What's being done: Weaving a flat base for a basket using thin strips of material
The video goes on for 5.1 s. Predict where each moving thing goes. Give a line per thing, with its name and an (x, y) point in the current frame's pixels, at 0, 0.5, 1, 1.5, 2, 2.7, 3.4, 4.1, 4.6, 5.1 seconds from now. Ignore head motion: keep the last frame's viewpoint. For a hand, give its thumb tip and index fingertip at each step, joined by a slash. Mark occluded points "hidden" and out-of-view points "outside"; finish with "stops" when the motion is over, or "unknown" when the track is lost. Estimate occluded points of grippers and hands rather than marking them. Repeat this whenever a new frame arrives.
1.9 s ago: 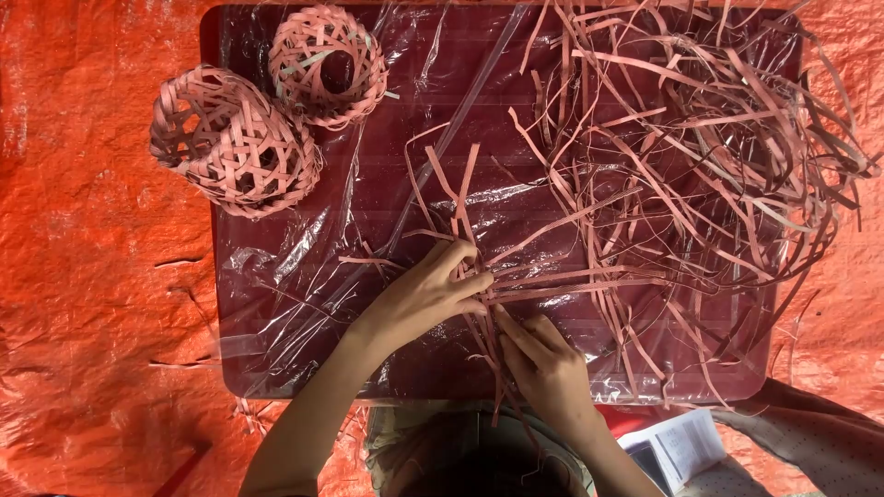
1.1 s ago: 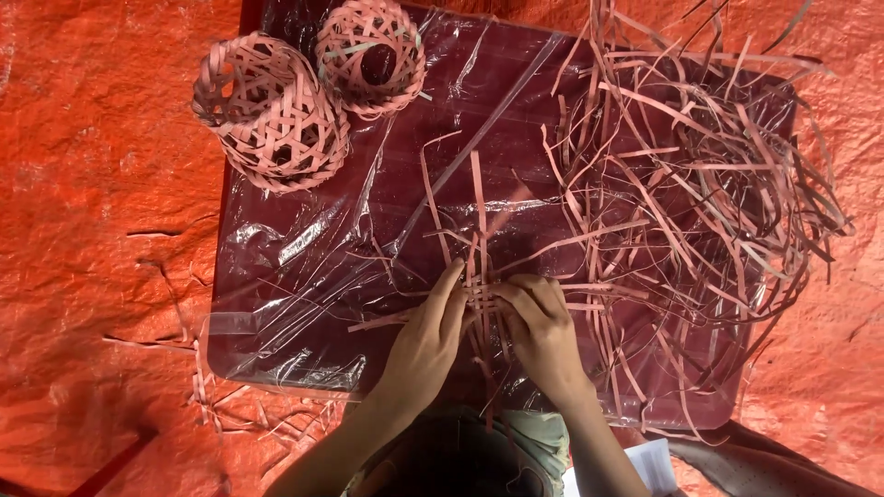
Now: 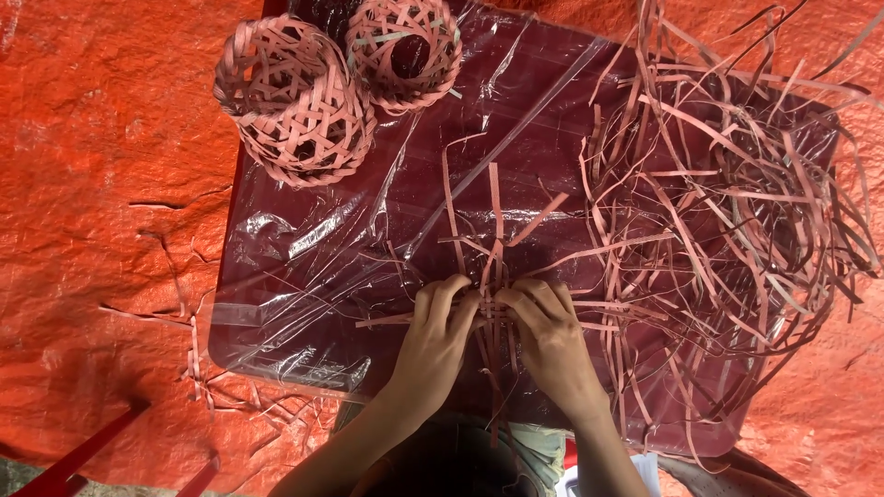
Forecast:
left hand: (459, 315)/(479, 300) (480, 325)/(479, 301) (488, 320)/(478, 299) (486, 311)/(473, 300) (486, 319)/(474, 302) (488, 318)/(474, 306) (495, 338)/(476, 288) (488, 334)/(483, 289) (490, 336)/(486, 289) (476, 342)/(464, 285)
right hand: (537, 317)/(498, 297) (524, 310)/(513, 289) (518, 308)/(501, 279) (521, 310)/(506, 285) (525, 310)/(501, 294) (526, 312)/(494, 303) (500, 330)/(497, 302) (505, 336)/(503, 298) (500, 337)/(499, 297) (501, 336)/(492, 304)

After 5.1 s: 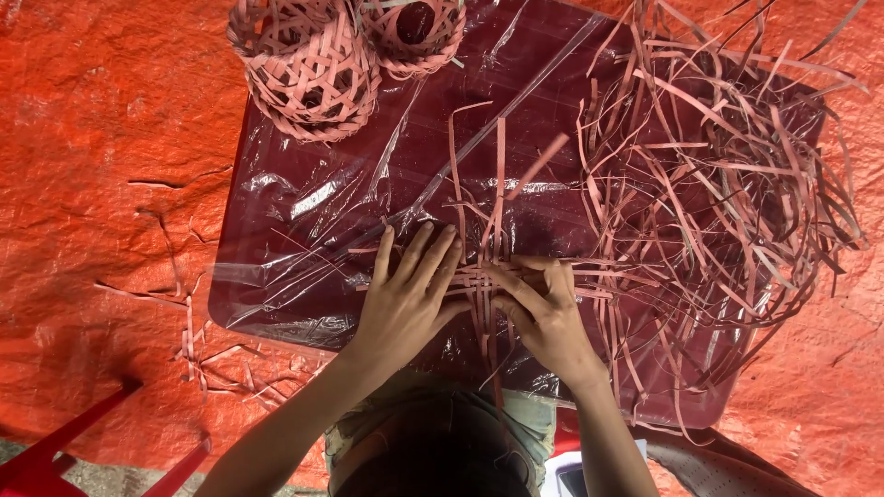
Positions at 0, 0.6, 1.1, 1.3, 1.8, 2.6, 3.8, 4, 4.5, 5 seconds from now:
left hand: (470, 306)/(460, 248) (481, 310)/(472, 255) (458, 315)/(456, 274) (464, 318)/(452, 272) (465, 309)/(453, 269) (477, 309)/(453, 255) (497, 291)/(471, 257) (490, 295)/(471, 259) (469, 336)/(474, 290) (481, 311)/(477, 254)
right hand: (495, 300)/(487, 266) (505, 299)/(474, 288) (504, 299)/(479, 278) (497, 297)/(480, 278) (512, 299)/(479, 284) (495, 304)/(481, 290) (500, 305)/(488, 295) (497, 304)/(493, 270) (494, 304)/(495, 266) (490, 306)/(491, 263)

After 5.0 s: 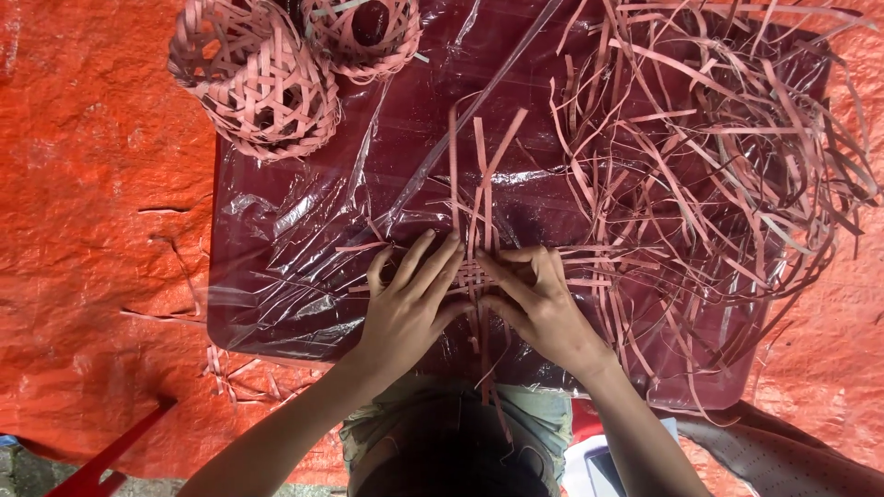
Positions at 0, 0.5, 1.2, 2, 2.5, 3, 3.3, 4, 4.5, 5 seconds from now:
flat woven base of pink strips: (474, 271) (475, 273) (477, 274) (487, 271) (486, 269) (487, 266) (487, 269) (491, 276) stops
left hand: (475, 306)/(463, 249) (477, 307)/(469, 250) (471, 307)/(473, 257) (481, 303)/(495, 251) (481, 300)/(477, 237) (478, 300)/(476, 237) (481, 302)/(483, 236) (488, 307)/(505, 249) stops
right hand: (484, 301)/(478, 257) (482, 303)/(474, 261) (484, 305)/(478, 257) (498, 296)/(502, 254) (520, 286)/(502, 270) (522, 286)/(501, 270) (522, 290)/(503, 272) (532, 296)/(518, 278) (524, 298)/(509, 280) (522, 298)/(507, 280)

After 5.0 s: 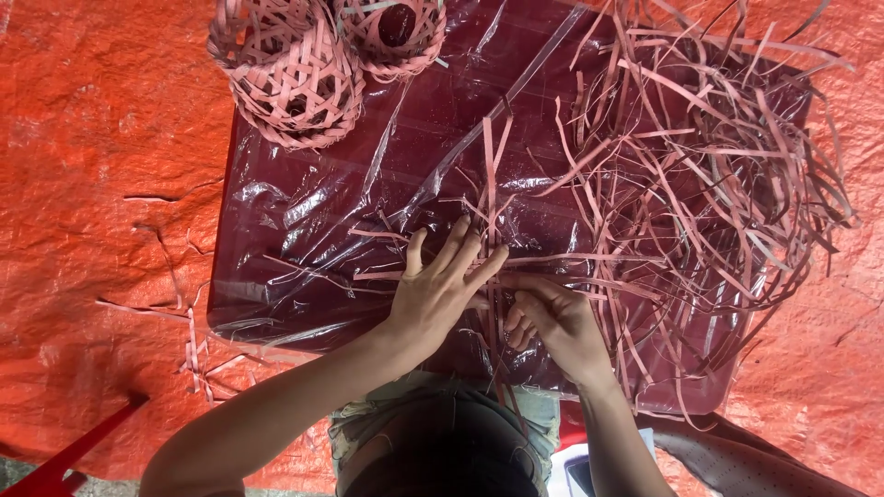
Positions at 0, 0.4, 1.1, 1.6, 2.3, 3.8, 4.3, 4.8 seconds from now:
left hand: (482, 305)/(505, 249) (476, 296)/(509, 253) (456, 277)/(507, 258) (463, 251)/(507, 253) (452, 256)/(491, 256) (386, 233)/(407, 199) (473, 300)/(476, 276) (486, 312)/(490, 270)
right hand: (522, 299)/(507, 281) (509, 308)/(505, 289) (477, 297)/(504, 298) (476, 292)/(510, 292) (474, 286)/(500, 306) (480, 287)/(511, 298) (492, 291)/(502, 288) (517, 292)/(509, 275)

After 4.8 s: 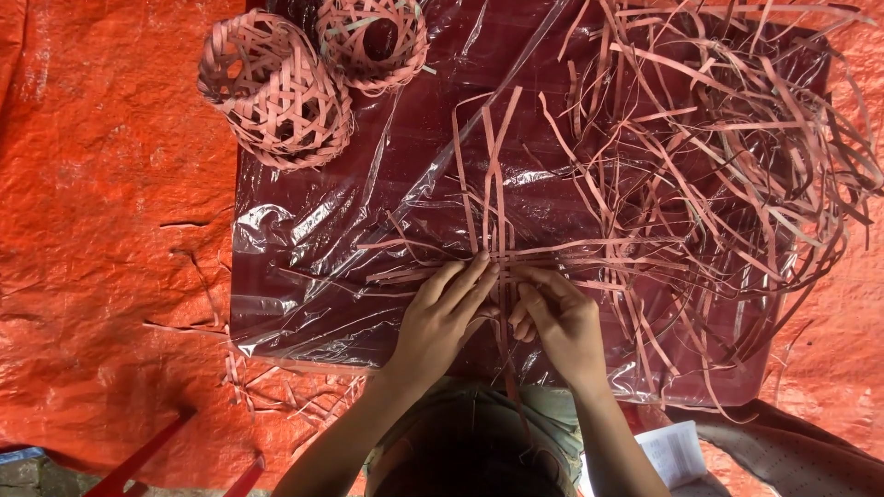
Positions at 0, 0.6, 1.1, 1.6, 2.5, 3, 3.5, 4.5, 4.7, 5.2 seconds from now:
single thin pink strip: hidden hidden hidden hidden hidden (709, 93) (693, 117) (659, 166) (612, 160) (549, 148)
left hand: (498, 310)/(498, 268) (495, 306)/(512, 270) (489, 298)/(511, 274) (473, 293)/(502, 279) (461, 315)/(506, 276) (473, 308)/(506, 282) (478, 306)/(506, 280) (478, 254)/(450, 200) (497, 249)/(457, 183) (495, 253)/(475, 192)
right hand: (527, 289)/(518, 272) (528, 300)/(516, 278) (528, 287)/(516, 275) (540, 308)/(523, 280) (689, 128)/(687, 115) (754, 129)/(757, 119) outside/(867, 247) (669, 222)/(654, 202) (625, 219)/(608, 202) (557, 215)/(543, 210)

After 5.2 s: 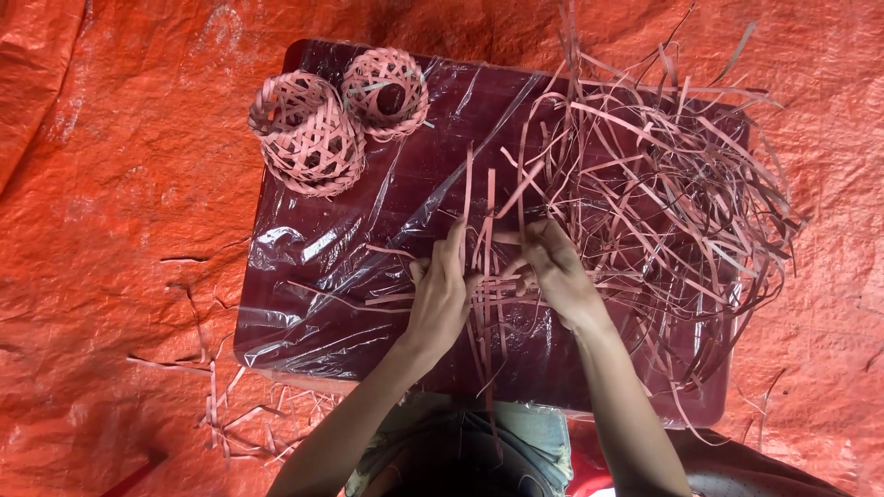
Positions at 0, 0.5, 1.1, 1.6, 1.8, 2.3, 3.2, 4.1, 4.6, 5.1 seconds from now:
single thin pink strip: (521, 186) (501, 190) (517, 185) (509, 190) (504, 191) (502, 196) (509, 192) (499, 197) (515, 206) (520, 210)
left hand: (477, 278)/(460, 220) (476, 279)/(464, 238) (474, 277)/(465, 245) (478, 279)/(463, 244) (478, 280)/(470, 249) (478, 279)/(471, 266) (474, 282)/(475, 274) (474, 283)/(476, 274) (473, 284)/(480, 269) (463, 290)/(498, 257)
right hand: (529, 242)/(517, 239) (505, 241)/(497, 236) (523, 235)/(513, 221) (490, 241)/(480, 236) (477, 244)/(474, 235) (477, 245)/(472, 235) (490, 232)/(476, 227) (477, 243)/(482, 242) (495, 266)/(488, 253) (513, 273)/(497, 268)

